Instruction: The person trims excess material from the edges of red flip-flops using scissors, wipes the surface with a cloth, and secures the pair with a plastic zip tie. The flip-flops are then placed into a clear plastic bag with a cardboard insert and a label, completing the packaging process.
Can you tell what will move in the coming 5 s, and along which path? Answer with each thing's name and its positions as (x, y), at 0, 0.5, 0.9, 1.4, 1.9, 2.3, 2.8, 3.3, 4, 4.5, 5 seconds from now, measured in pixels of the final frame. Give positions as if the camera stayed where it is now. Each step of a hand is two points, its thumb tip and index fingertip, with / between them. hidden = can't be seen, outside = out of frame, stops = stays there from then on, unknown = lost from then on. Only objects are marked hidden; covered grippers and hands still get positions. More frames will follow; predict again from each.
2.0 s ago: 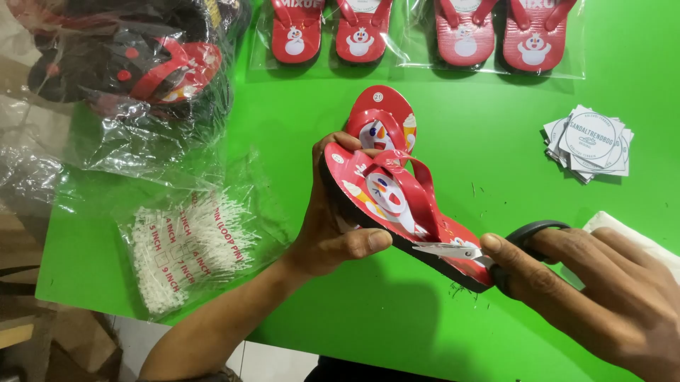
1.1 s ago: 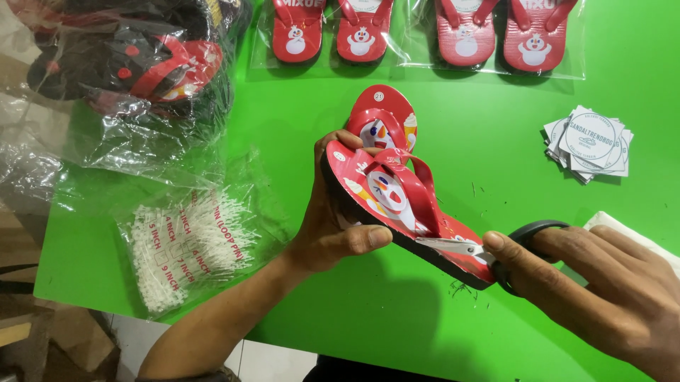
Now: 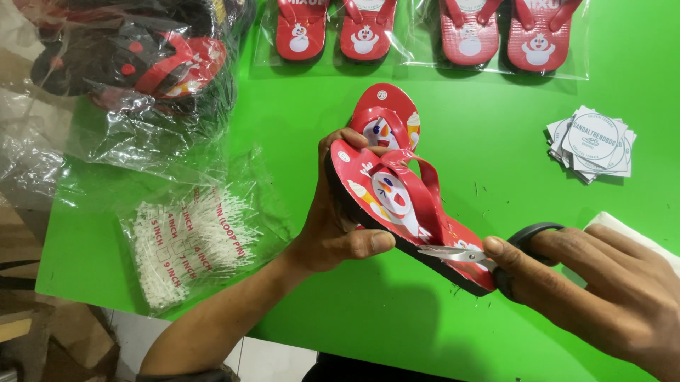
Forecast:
red snowman flip-flop (left foot): (407, 216) (407, 218) (409, 221) (401, 206) (392, 183) (473, 154) (386, 201) (398, 212) (398, 216) stops
black-handled scissors: (496, 259) (494, 261) (495, 263) (502, 257) (528, 222) (569, 173) (543, 241) (527, 257) (529, 258) (529, 262) (531, 263)
left hand: (386, 241)/(363, 152) (384, 239)/(365, 153) (385, 242)/(369, 154) (390, 241)/(351, 145) (315, 224)/(333, 165) (423, 321)/(366, 222) (391, 218)/(396, 186) (403, 236)/(407, 208) (399, 236)/(401, 214) stops
right hand: (513, 287)/(489, 238) (519, 284)/(490, 239) (512, 291)/(492, 245) (544, 267)/(499, 242) (494, 254)/(497, 206) (516, 206)/(545, 153) (511, 281)/(522, 208) (500, 275)/(521, 233) (513, 271)/(522, 235) (524, 274)/(523, 237) (533, 275)/(526, 241)

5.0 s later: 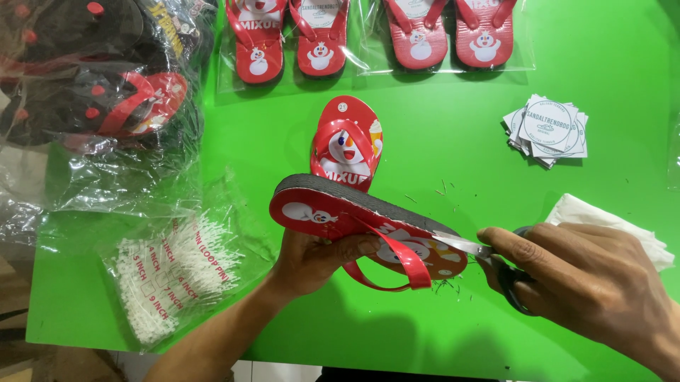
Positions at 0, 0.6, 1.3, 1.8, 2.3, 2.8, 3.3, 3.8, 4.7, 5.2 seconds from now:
red snowman flip-flop (left foot): (369, 227) (372, 230) (374, 232) (377, 232) (376, 233) (378, 233) (379, 235) stops
left hand: (369, 245)/(371, 221) (374, 248)/(376, 226) (378, 251)/(382, 234) (380, 251)/(382, 230) (380, 251)/(384, 232) (379, 250)/(381, 229) (383, 252)/(384, 231) stops
right hand: (497, 268)/(485, 236) (499, 268)/(490, 234) (490, 273)/(487, 238) (480, 270)/(489, 237) (488, 263)/(491, 241) (498, 266)/(492, 242) (495, 267)/(491, 240) (497, 263)/(491, 242) stops

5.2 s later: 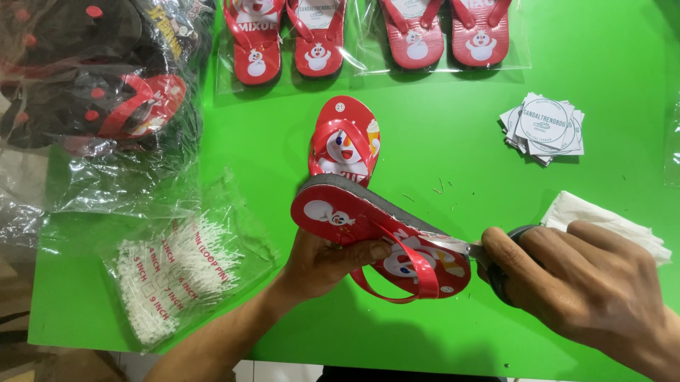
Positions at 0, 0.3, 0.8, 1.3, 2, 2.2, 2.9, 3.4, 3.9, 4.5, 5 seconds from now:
black-handled scissors: (483, 256) (483, 255) (480, 255) (478, 255) (477, 254) (477, 254) (476, 253) (475, 252) (478, 247) (504, 241) (484, 245)
left hand: (383, 249)/(384, 230) (383, 249)/(384, 230) (385, 253)/(388, 227) (390, 255)/(393, 233) (392, 257)/(393, 233) (392, 258)/(393, 236) (391, 258)/(391, 231) (391, 258)/(393, 231) (392, 259)/(392, 228) (381, 235)/(389, 209) (384, 244)/(395, 225)
right hand: (492, 258)/(490, 236) (494, 254)/(491, 235) (488, 253)/(486, 236) (487, 257)/(484, 236) (487, 256)/(484, 234) (487, 255)/(482, 233) (489, 255)/(482, 232) (489, 257)/(480, 235) (499, 259)/(486, 234) (496, 255)/(494, 240) (492, 257)/(472, 232)

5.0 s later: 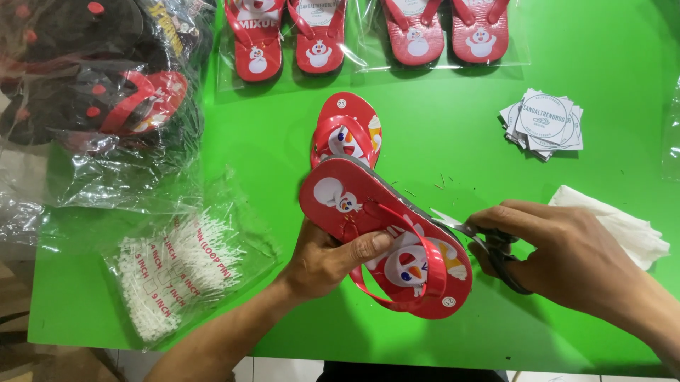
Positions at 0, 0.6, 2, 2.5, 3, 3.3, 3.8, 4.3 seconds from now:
red snowman flip-flop (left foot): (386, 236) (390, 240) (395, 248) (395, 249) (394, 247) (395, 247) (396, 249) (397, 254)
black-handled scissors: (486, 241) (472, 243) (471, 253) stops
left hand: (388, 238)/(398, 220) (393, 246)/(403, 224) (397, 255)/(405, 229) (395, 256)/(406, 229) (396, 253)/(405, 231) (397, 254)/(405, 226) (397, 255)/(408, 232) (398, 261)/(409, 230)
right hand: (494, 252)/(473, 228) (487, 251)/(463, 228) (494, 258)/(470, 237) (489, 258)/(470, 241) (482, 246)/(467, 234) (489, 251)/(464, 233) (474, 251)/(466, 239) (484, 251)/(467, 238)

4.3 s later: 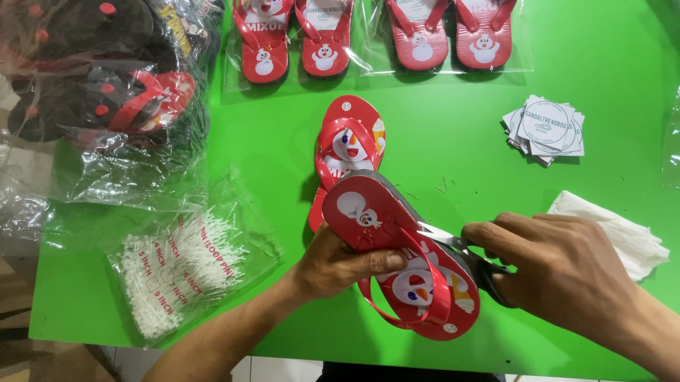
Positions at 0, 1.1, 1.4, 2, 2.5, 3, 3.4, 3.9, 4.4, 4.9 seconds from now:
red snowman flip-flop (left foot): (401, 255) (401, 271) (401, 272) (394, 247) (415, 241) (430, 243) (345, 133) (273, 150) (290, 159) (294, 144)
red snowman flip-flop (right foot): (347, 159) (347, 159) (347, 159) (347, 159) (347, 159) (347, 159) (347, 159) (347, 159) (347, 159) (332, 185)
black-handled scissors: (472, 253) (475, 253) (473, 255) (491, 236) (509, 209) (522, 193) (536, 192) (511, 177) (460, 126) (445, 125)
left hand: (401, 262)/(413, 231) (399, 270)/(411, 249) (397, 269)/(409, 246) (391, 233)/(396, 218) (335, 218)/(350, 157) (405, 281)/(404, 207) (346, 190)/(277, 160) (298, 167)/(234, 132) (277, 176)/(254, 151) (334, 161)/(317, 159)
right hand: (486, 253)/(470, 241) (489, 244)/(472, 234) (452, 258)/(463, 243) (467, 262)/(461, 244) (484, 232)/(462, 211) (497, 215)/(483, 201) (508, 225)/(513, 166) (499, 210)/(502, 164) (473, 144)/(461, 111) (459, 137)/(453, 115)

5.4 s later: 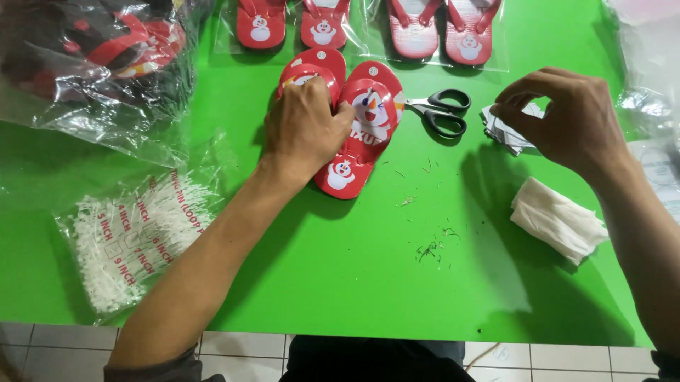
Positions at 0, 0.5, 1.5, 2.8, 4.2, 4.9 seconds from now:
red snowman flip-flop (left foot): (304, 101) (258, 123) (276, 133) stops
red snowman flip-flop (right foot): (361, 131) (322, 122) (326, 119) (368, 137) stops
white folded cloth: (558, 220) (558, 220) (387, 247) (460, 158) (284, 174) (293, 72)
left hand: (347, 104)/(326, 114) (293, 103)/(278, 120) (301, 98)/(281, 124) (344, 217)/(363, 120) (323, 210)/(276, 87) (328, 221)/(285, 91)
right hand: (499, 111)/(503, 102) (550, 247)/(532, 157) (409, 251)/(378, 247) (467, 169)/(448, 142) (311, 191)/(297, 179) (321, 78)/(310, 78)

